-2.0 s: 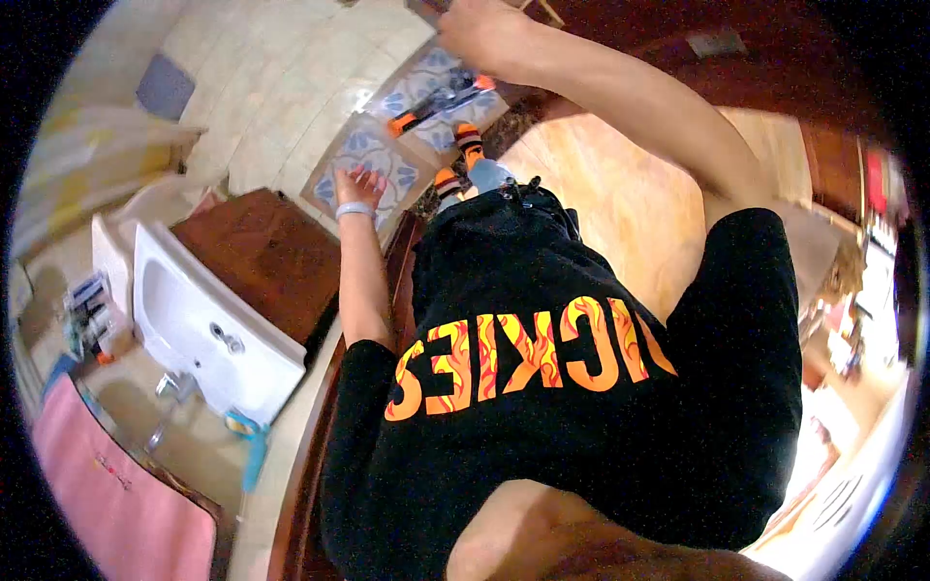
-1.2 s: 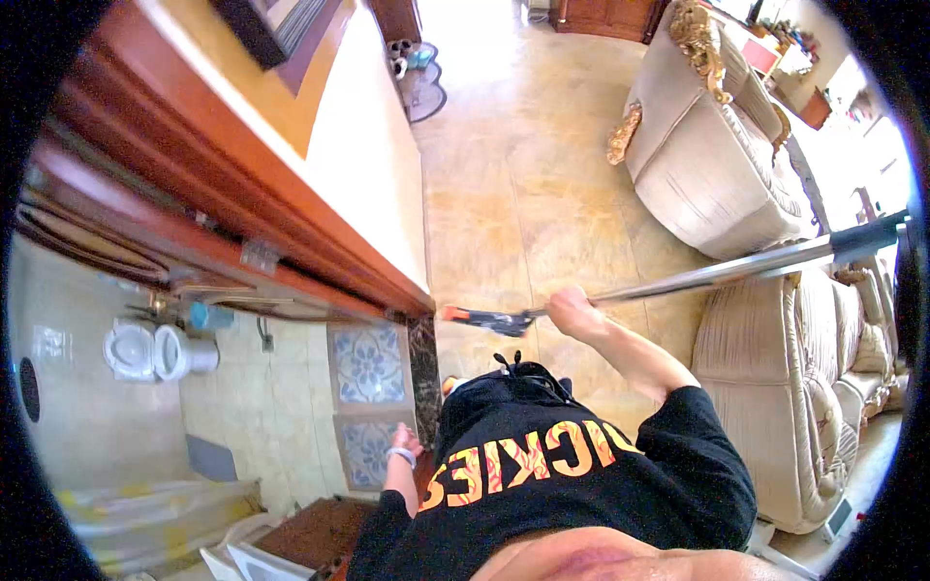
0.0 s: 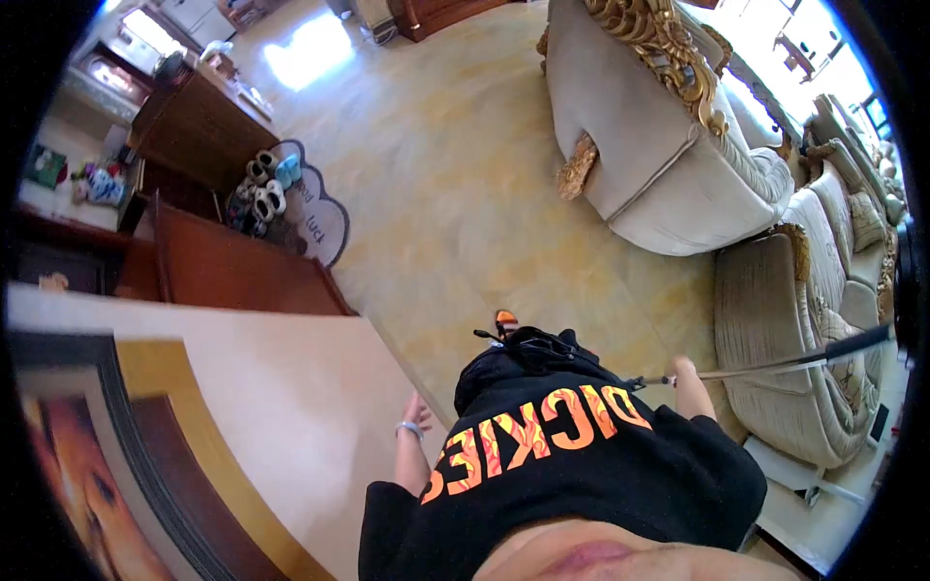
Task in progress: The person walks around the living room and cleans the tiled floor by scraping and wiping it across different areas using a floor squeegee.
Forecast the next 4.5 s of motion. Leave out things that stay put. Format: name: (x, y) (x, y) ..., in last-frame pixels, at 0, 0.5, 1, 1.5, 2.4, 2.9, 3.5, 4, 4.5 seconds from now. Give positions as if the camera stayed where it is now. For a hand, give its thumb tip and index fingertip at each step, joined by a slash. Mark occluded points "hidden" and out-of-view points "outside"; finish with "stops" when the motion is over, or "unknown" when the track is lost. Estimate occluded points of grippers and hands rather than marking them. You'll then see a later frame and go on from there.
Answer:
floor squeegee mop with orange-tipped head and metal pole: (719, 373) (628, 252) (521, 128) (502, 60) outside outside outside outside outside
left hand: (416, 391)/(419, 397) (378, 297)/(384, 307) (365, 92)/(365, 96) (382, 85)/(381, 87) outside outside outside outside outside
right hand: (672, 381)/(674, 379) (600, 243)/(600, 243) (516, 126)/(523, 126) (505, 63)/(510, 64) outside outside outside outside outside

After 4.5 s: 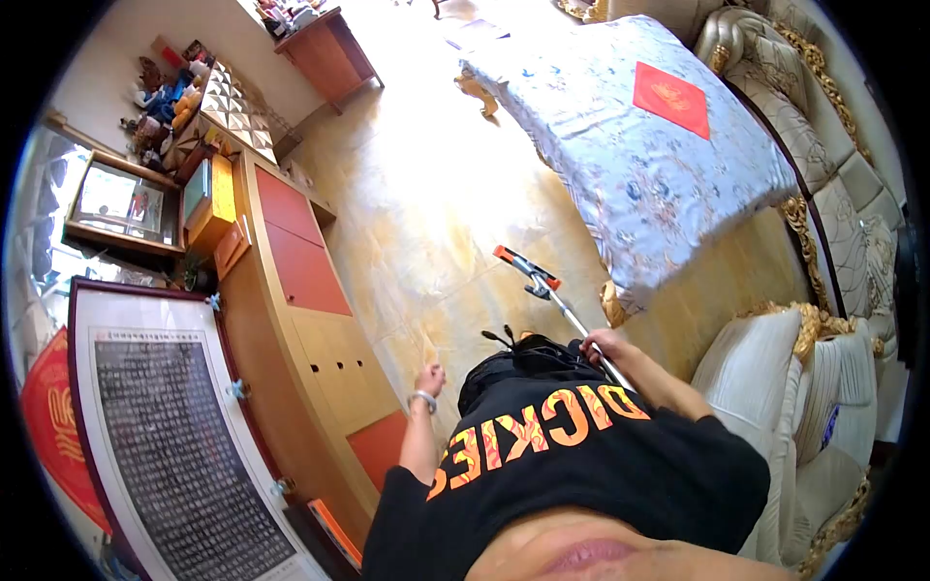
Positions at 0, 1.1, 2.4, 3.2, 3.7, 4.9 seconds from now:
floor squeegee mop with orange-tipped head and metal pole: (581, 330) (435, 73) outside outside outside outside
left hand: (439, 369)/(437, 367) (356, 156)/(357, 159) (373, 58)/(375, 63) outside outside outside
right hand: (584, 343)/(585, 345) (439, 77)/(440, 78) outside outside outside outside

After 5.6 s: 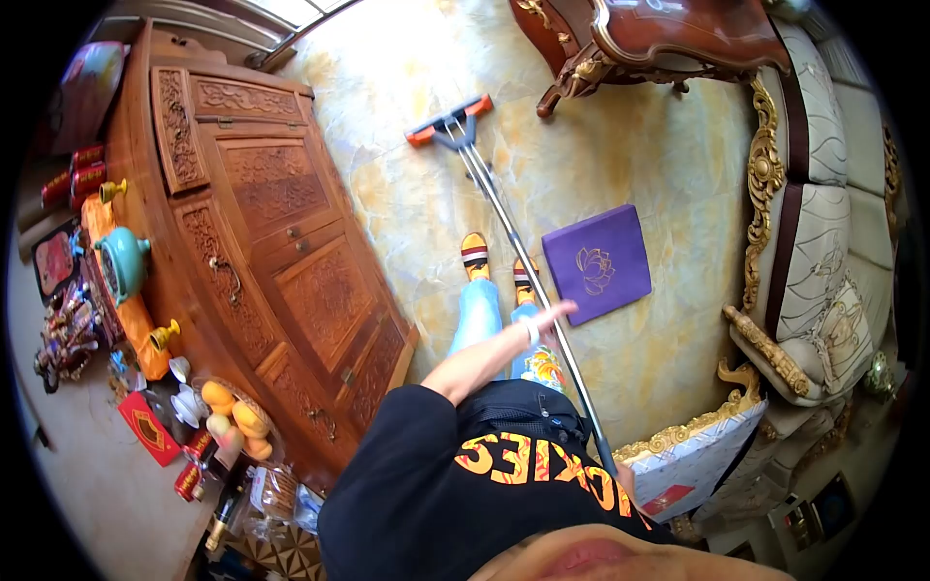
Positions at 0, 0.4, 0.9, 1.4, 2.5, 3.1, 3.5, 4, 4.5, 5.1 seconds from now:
floor squeegee mop with orange-tipped head and metal pole: (532, 276) (465, 86) (537, 239) (561, 251) (616, 392) (472, 219) (507, 344) (574, 435) (453, 323) (519, 404)
left hand: (570, 300)/(569, 309) (493, 174)/(493, 171) (555, 282)/(555, 286) (590, 283)/(581, 274) (622, 368)/(614, 367) (499, 275)/(497, 270) (515, 352)/(518, 348) (583, 424)/(575, 415) (473, 333)/(464, 313) (504, 367)/(496, 359)
right hand: (604, 467)/(607, 470) (519, 213)/(528, 207) (596, 406)/(602, 392) (610, 440)/(617, 440) (669, 538)/(678, 524) (541, 335)/(552, 307) (551, 430)/(559, 406) (626, 553)/(635, 540) (516, 409)/(522, 387) (581, 502)/(582, 486)

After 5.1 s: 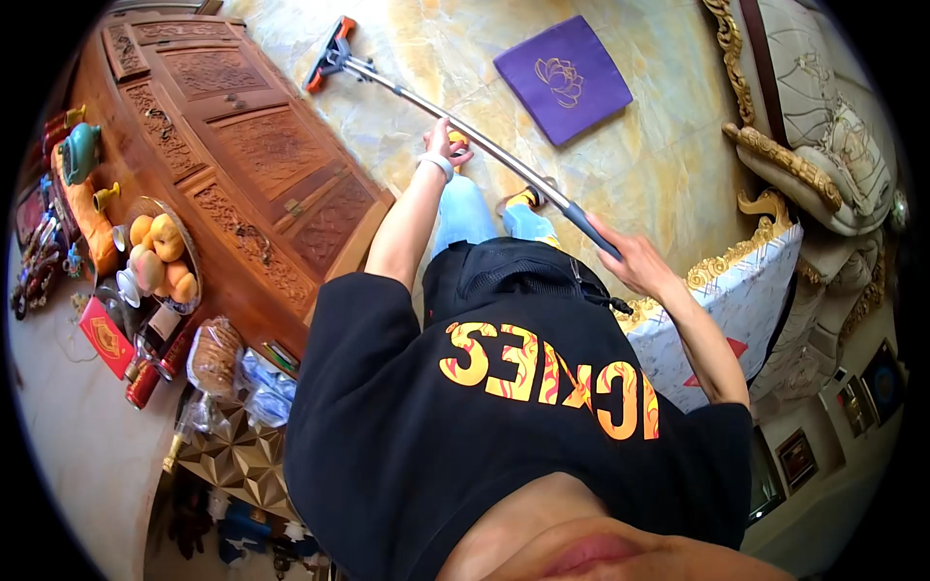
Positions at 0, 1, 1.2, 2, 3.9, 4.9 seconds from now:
floor squeegee mop with orange-tipped head and metal pole: (465, 129) (658, 190) (631, 110) (771, 135) (789, 39) (805, 29)
left hand: (447, 119)/(442, 128) (627, 156)/(602, 154) (586, 87)/(586, 91) (748, 133)/(723, 116) (769, 55)/(767, 56) (796, 51)/(795, 51)
right hand: (606, 251)/(592, 211) (767, 334)/(772, 314) (738, 258)/(740, 235) (829, 252)/(829, 239) (846, 115)/(843, 105) (855, 110)/(853, 104)

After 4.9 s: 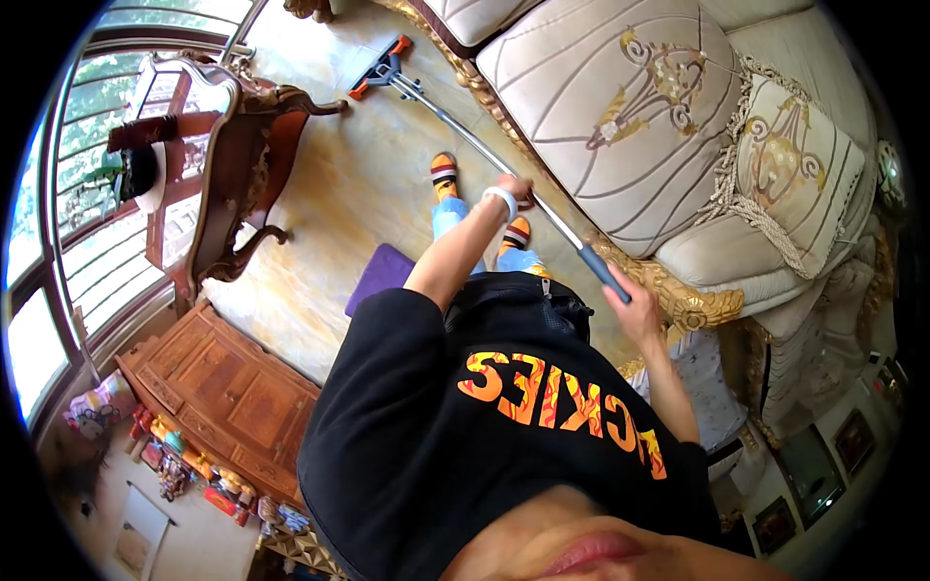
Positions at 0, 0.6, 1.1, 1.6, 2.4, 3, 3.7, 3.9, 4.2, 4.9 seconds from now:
floor squeegee mop with orange-tipped head and metal pole: (494, 160) (429, 95) (385, 45) (314, 8) (290, 2) outside (443, 143) (487, 229) (483, 241) (389, 119)
left hand: (529, 186)/(526, 189) (490, 115)/(494, 121) (447, 57)/(448, 63) (365, 13)/(360, 26) (318, 16)/(294, 35) (396, 16)/(377, 10) (463, 150)/(453, 160) (511, 264)/(499, 266) (499, 267)/(495, 272) (395, 99)/(388, 98)
right hand: (610, 290)/(615, 267) (574, 189)/(575, 156) (519, 57)/(515, 36) outside outside (398, 3)/outside (501, 295)/(514, 265) (545, 445)/(552, 428) (552, 448)/(558, 435) (408, 215)/(421, 194)

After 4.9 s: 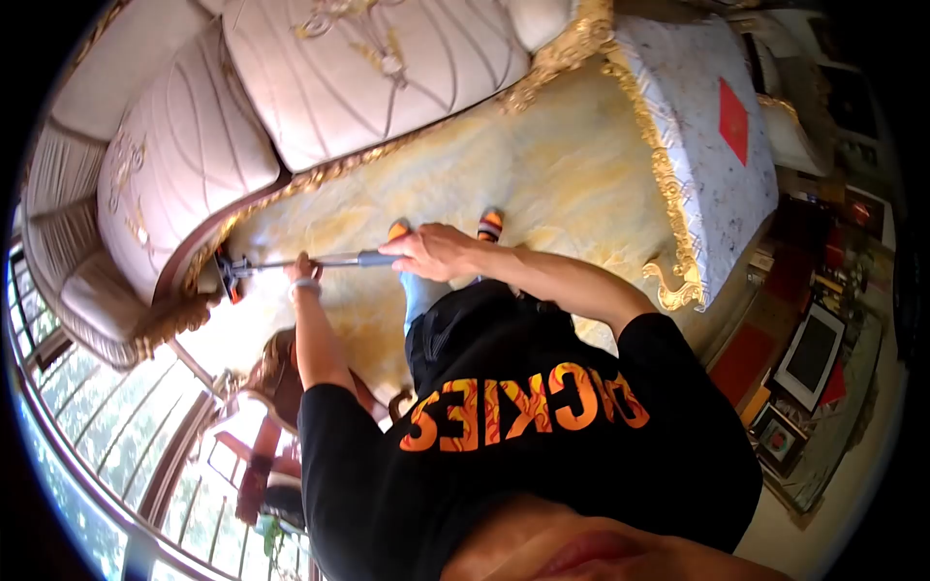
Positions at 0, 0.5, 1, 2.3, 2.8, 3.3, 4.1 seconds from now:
floor squeegee mop with orange-tipped head and metal pole: (317, 261) (575, 220) (621, 209) (650, 198) (653, 183) (508, 307) (712, 192)
left hand: (305, 252)/(302, 258) (528, 208)/(535, 221) (623, 198)/(625, 207) (619, 185)/(621, 190) (629, 176)/(628, 180) (474, 305)/(467, 310) (710, 185)/(710, 189)
right hand: (399, 268)/(386, 251) (702, 248)/(692, 236) (758, 248)/(753, 241) (767, 216)/(759, 206) (765, 172)/(762, 170) (600, 273)/(591, 268) (792, 190)/(790, 190)

